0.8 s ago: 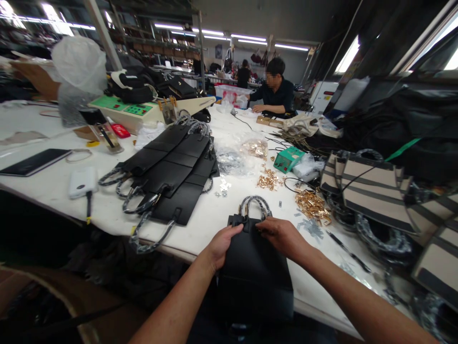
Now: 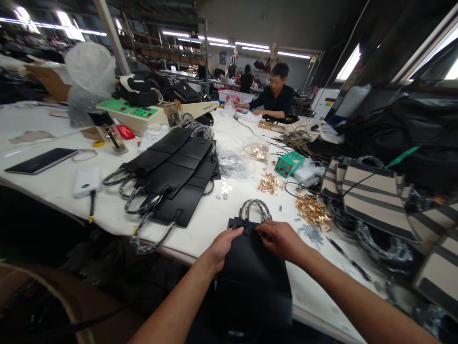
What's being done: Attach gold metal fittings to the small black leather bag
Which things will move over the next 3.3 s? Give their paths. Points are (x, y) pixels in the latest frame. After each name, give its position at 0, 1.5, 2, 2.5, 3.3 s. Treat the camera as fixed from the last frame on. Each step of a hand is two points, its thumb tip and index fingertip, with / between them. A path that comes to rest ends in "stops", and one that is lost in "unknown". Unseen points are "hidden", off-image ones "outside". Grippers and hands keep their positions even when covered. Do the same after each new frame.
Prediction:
small black leather handbag: (254, 272) (242, 251) (239, 241) (248, 265) (255, 268)
left hand: (242, 231)/(249, 232) (250, 248)/(249, 237) (244, 252)/(248, 237) (244, 243)/(247, 238) (246, 232)/(248, 232)

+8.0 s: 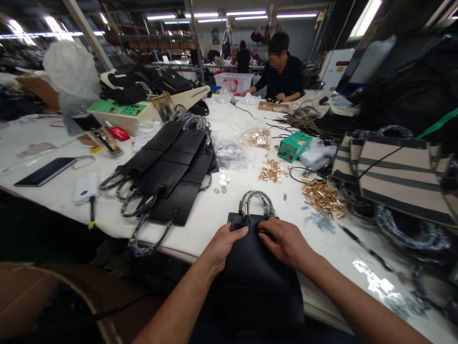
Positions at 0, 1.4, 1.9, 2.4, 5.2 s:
small black leather handbag: (260, 268) (258, 266) (259, 265) (265, 263) (256, 284)
left hand: (248, 229)/(250, 226) (247, 228)/(249, 222) (244, 230)/(250, 226) (251, 238)/(247, 224) (232, 222)/(238, 224)

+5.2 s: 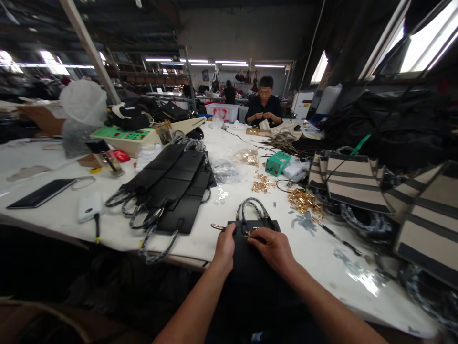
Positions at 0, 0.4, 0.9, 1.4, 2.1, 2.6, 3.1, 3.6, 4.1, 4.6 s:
small black leather handbag: (258, 272) (255, 277) (254, 278) (253, 277) (253, 275) (255, 273) (261, 260) (263, 256) (263, 264) (264, 267)
small gold metal fitting: (248, 233) (245, 233) (242, 235) (240, 232) stops
small gold metal fitting: hidden hidden hidden hidden hidden hidden hidden (317, 214) (300, 223) hidden
right hand: (252, 240)/(251, 240) (248, 238)/(247, 233) (241, 238)/(244, 239) (241, 234)/(243, 236) (241, 236)/(239, 235) (242, 235)/(241, 233) (244, 237)/(242, 230) (316, 217)/(315, 216) (305, 221)/(299, 221) (281, 223)/(279, 227)

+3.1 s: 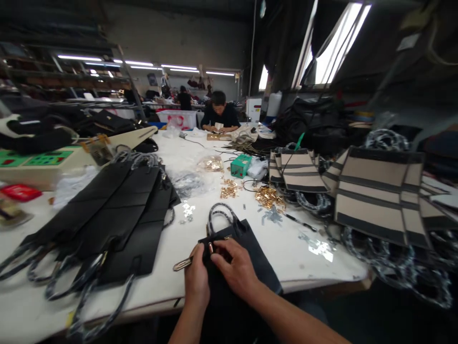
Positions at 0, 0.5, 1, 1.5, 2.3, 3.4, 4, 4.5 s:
small gold metal fitting: hidden (282, 208) (269, 220) hidden hidden hidden (252, 223) (252, 232)
left hand: (202, 245)/(204, 241) (210, 238)/(212, 237) (211, 238)/(214, 237) (212, 241)/(214, 242) (210, 247)/(202, 230) (245, 232)/(239, 230) (245, 231)/(241, 226) (247, 242)/(234, 235)
right hand: (217, 255)/(214, 249) (281, 211)/(281, 209) (273, 218)/(268, 219) (252, 227)/(252, 231) (250, 230)/(250, 220) (251, 241)/(246, 234) (252, 224)/(252, 220) (254, 233)/(250, 230)

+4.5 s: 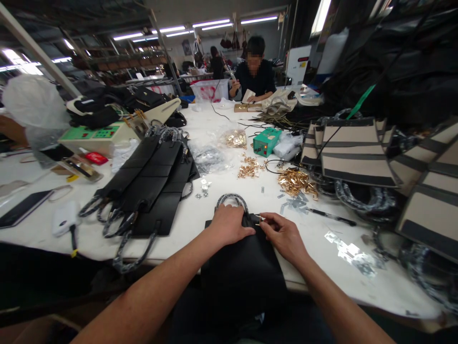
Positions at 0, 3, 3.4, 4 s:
small black leather handbag: (242, 268) (247, 268) (237, 249) (243, 276)
left hand: (253, 230)/(242, 219) (253, 231)/(257, 224) (252, 236)/(255, 227) (251, 236)/(252, 230)
right hand: (262, 223)/(259, 218) (264, 230)/(258, 227) (262, 230)/(258, 233) (260, 232)/(258, 227)

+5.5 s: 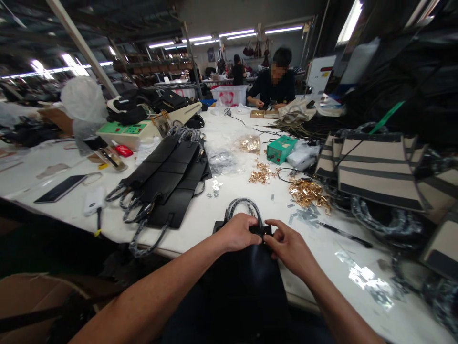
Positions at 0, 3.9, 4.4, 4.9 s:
small black leather handbag: (248, 279) hidden hidden (240, 242)
beige bag with black stripes: (445, 248) (455, 248) outside outside
right hand: (267, 236)/(265, 225) outside outside outside

